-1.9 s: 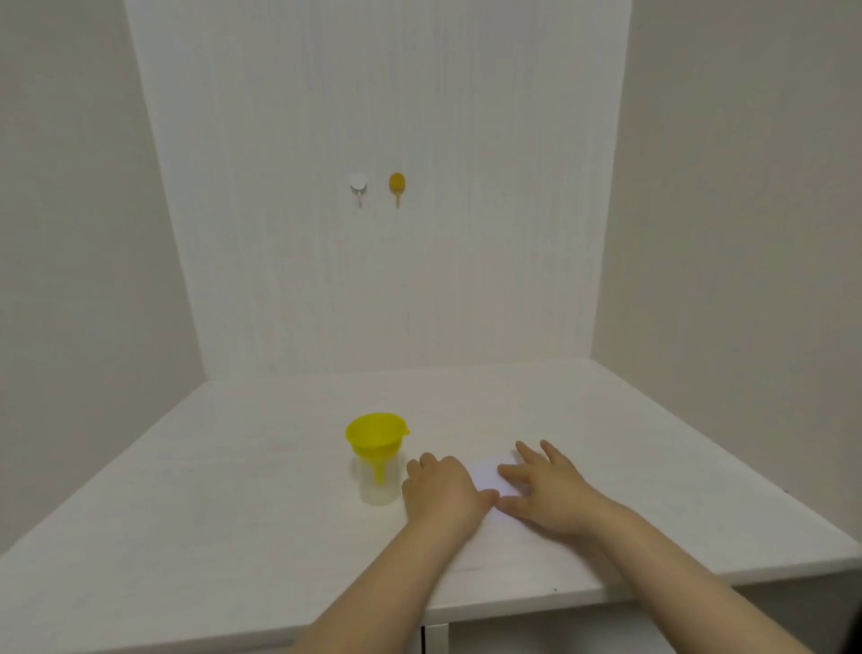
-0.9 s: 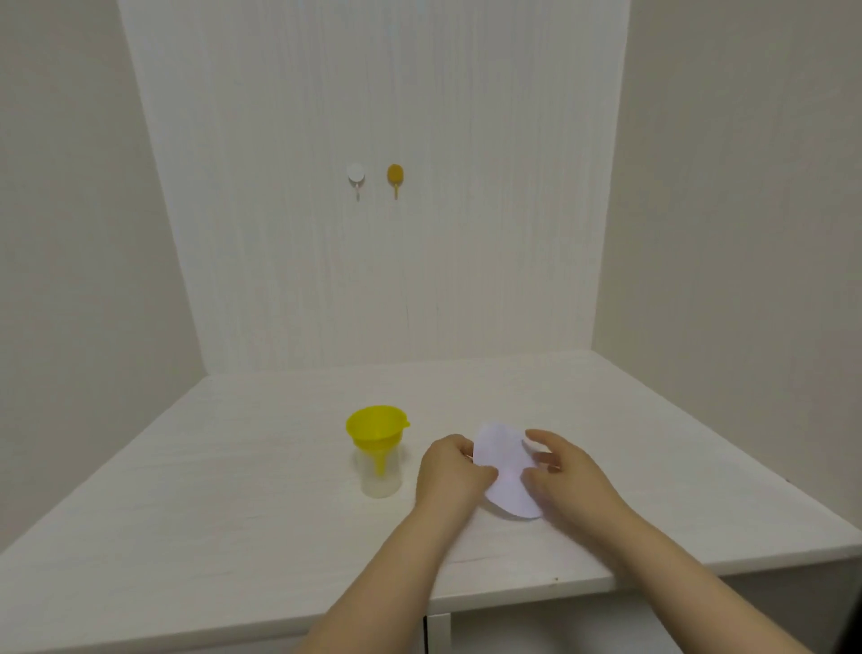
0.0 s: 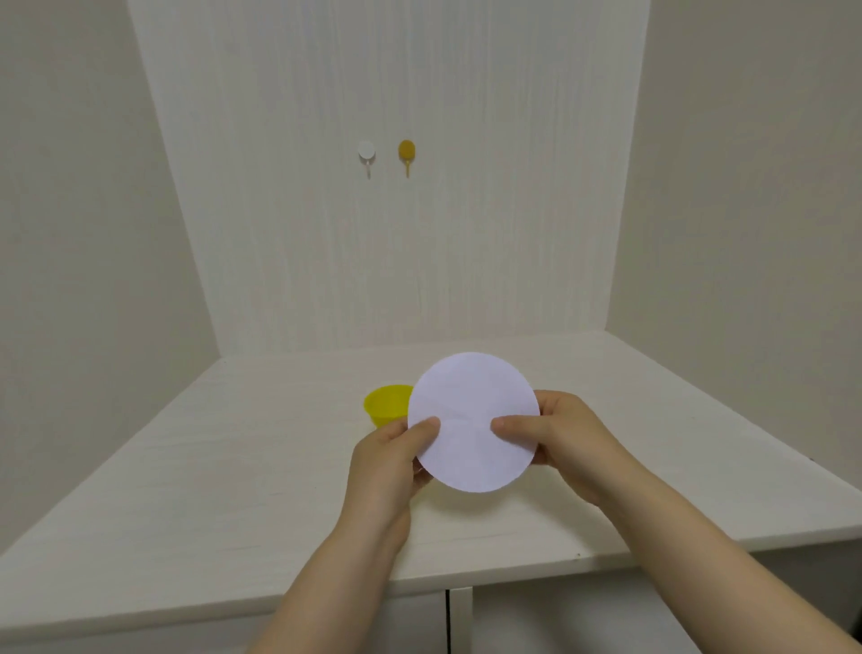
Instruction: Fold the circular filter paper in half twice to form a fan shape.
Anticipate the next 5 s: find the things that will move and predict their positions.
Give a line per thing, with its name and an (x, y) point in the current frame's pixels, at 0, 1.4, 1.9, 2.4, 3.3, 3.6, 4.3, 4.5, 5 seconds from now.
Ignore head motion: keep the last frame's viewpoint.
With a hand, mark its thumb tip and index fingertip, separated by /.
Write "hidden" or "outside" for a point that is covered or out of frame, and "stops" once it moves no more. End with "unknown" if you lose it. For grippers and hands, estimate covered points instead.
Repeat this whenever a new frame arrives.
white circular filter paper: (473, 422) (474, 431) (472, 444) (470, 433) (494, 444) (486, 438) (484, 433) (486, 445) (483, 447)
left hand: (434, 423)/(446, 417) (423, 438)/(449, 417) (442, 432)/(453, 430) (438, 422)/(450, 417) (470, 430)/(474, 433) (461, 426)/(467, 432) (456, 433)/(465, 436) (457, 433)/(467, 433) (457, 420)/(464, 427)
right hand: (493, 425)/(480, 416) (506, 418)/(491, 418) (507, 418)/(486, 424) (484, 405)/(470, 410) (476, 392)/(485, 408) (484, 389)/(482, 415) (497, 420)/(476, 406) (507, 429)/(482, 425) (506, 421)/(479, 423)

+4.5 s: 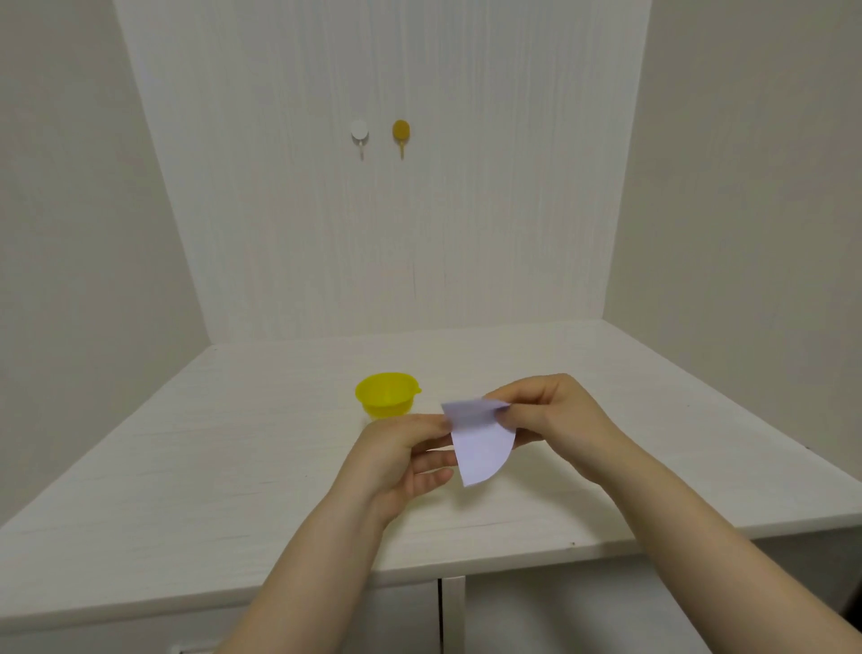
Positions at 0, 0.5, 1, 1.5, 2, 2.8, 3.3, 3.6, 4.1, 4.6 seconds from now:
white circular filter paper: (480, 434) (476, 435) (471, 437) (483, 412) (487, 423) (470, 420) (475, 409) (478, 419) (482, 422) (478, 402)
left hand: (451, 421)/(461, 422) (450, 408)/(458, 415) (453, 404)/(464, 414) (455, 411)/(466, 427) (457, 425)/(463, 433) (449, 419)/(455, 427) (441, 414)/(463, 423) (443, 423)/(458, 423) (450, 420)/(461, 433) (445, 407)/(456, 411)
right hand: (501, 418)/(475, 413) (501, 410)/(473, 412) (477, 406)/(468, 408) (485, 393)/(480, 400) (473, 389)/(469, 399) (479, 402)/(472, 400) (485, 405)/(472, 397) (487, 409)/(474, 404) (494, 406)/(471, 411) (477, 378)/(460, 395)

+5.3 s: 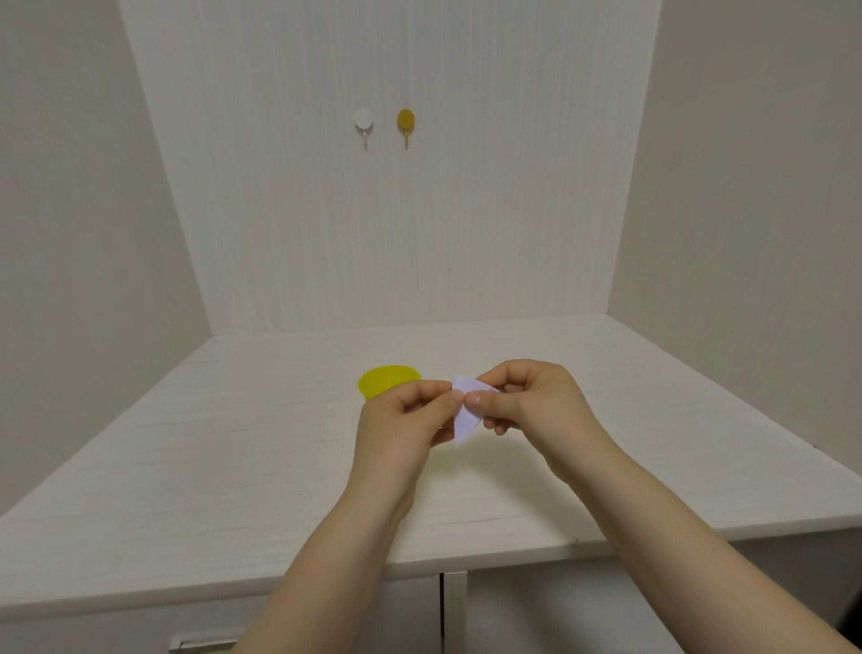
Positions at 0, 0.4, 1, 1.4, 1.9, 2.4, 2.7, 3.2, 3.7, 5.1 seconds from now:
white circular filter paper: (467, 406) (463, 406) (466, 394) (467, 397) (463, 394) (467, 413) (468, 414) (470, 400) (454, 390) (460, 398)
left hand: (456, 394)/(463, 391) (456, 394)/(460, 389) (459, 416)/(453, 399) (471, 416)/(483, 395) (447, 404)/(465, 409) (439, 403)/(448, 398) (444, 404)/(465, 403) (492, 418)/(488, 386) (438, 390)/(455, 387) (451, 390)/(454, 371)
right hand: (463, 401)/(469, 400) (467, 387)/(462, 397) (473, 396)/(476, 414) (466, 400)/(465, 405) (475, 407)/(461, 402) (470, 414)/(461, 427) (464, 410)/(456, 428) (465, 394)/(471, 418) (467, 401)/(474, 425) (467, 398)/(467, 417)

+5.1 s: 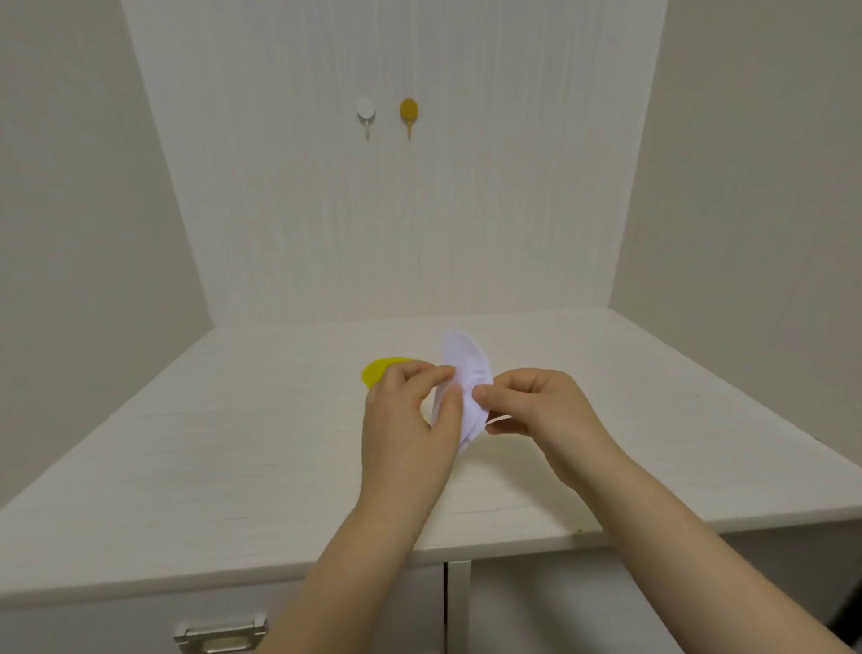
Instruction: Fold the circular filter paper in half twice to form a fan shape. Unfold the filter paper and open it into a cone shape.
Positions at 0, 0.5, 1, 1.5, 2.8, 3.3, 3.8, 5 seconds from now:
white circular filter paper: (465, 388) (459, 395) (449, 408) (460, 443) (450, 438) (448, 449) (454, 449) (456, 436)
left hand: (456, 381)/(459, 362) (442, 380)/(464, 384) (403, 386)/(421, 382) (418, 418)/(434, 419) (415, 435)/(432, 437) (426, 431)/(435, 437) (440, 433)/(459, 430) (428, 432)/(440, 432)
right hand: (472, 389)/(472, 407) (474, 382)/(472, 399) (491, 401)/(496, 419) (481, 418)/(484, 428) (477, 434)/(472, 444) (470, 440)/(464, 452) (466, 440)/(482, 454) (475, 422)/(482, 427)

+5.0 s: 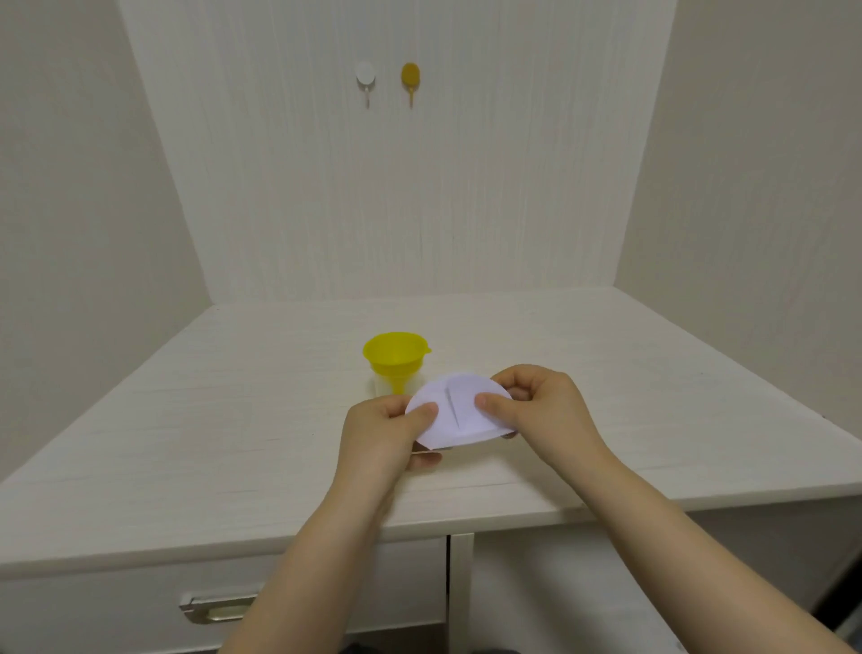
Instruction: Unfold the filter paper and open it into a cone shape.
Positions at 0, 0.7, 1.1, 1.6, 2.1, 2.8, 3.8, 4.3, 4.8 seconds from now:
white circular filter paper: (459, 411) (454, 416) (456, 421) (457, 427) (457, 433) (462, 436) (460, 435) (463, 435) (460, 427)
left hand: (430, 407)/(443, 407) (423, 398)/(441, 402) (422, 408)/(454, 402) (435, 425)/(469, 412) (443, 406)/(454, 411) (441, 411)/(458, 414) (448, 437)/(454, 425) (451, 423)/(451, 430) (437, 416)/(445, 421)
right hand: (479, 397)/(486, 402) (463, 406)/(467, 407) (463, 409)/(453, 409) (461, 411)/(448, 412) (462, 415)/(447, 379) (484, 417)/(469, 420) (464, 416)/(457, 415) (466, 434)/(484, 428) (463, 415)/(475, 424)

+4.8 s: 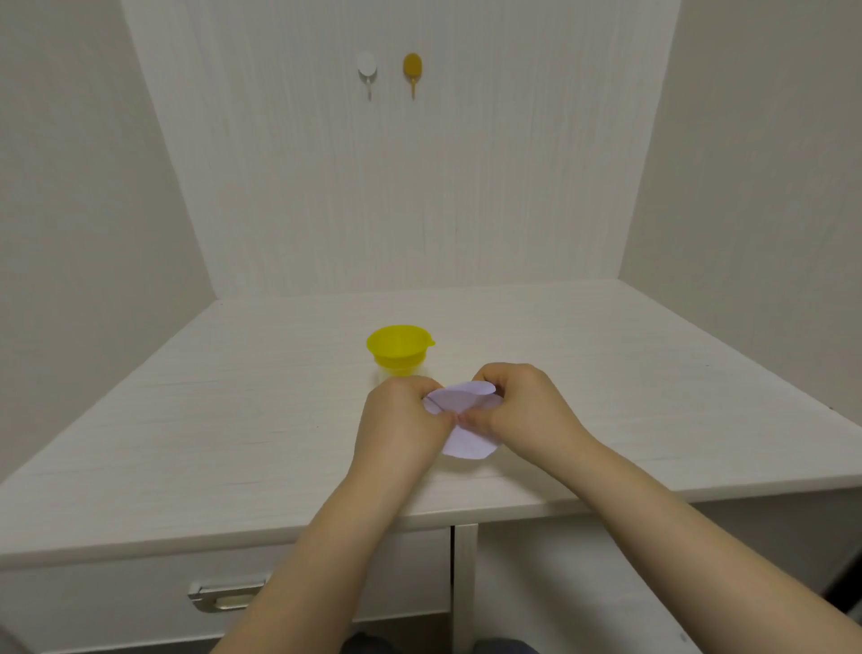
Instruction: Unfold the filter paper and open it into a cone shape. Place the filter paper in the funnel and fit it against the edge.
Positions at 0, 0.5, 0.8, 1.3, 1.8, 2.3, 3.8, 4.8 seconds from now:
white circular filter paper: (463, 419) (462, 417) (462, 419) (463, 421) (463, 421) (450, 422) (420, 382) (406, 301)
left hand: (441, 408)/(449, 413) (445, 406)/(434, 423) (446, 408)/(437, 418) (444, 406)/(449, 412) (436, 408)/(440, 419) (440, 418)/(431, 416) (405, 375)/(398, 379) (407, 311)/(410, 303)
right hand: (466, 407)/(479, 416) (465, 410)/(465, 406) (465, 408)/(478, 415) (468, 408)/(471, 412) (470, 403)/(469, 405) (465, 402)/(452, 408) (436, 358)/(427, 364) (418, 305)/(414, 301)

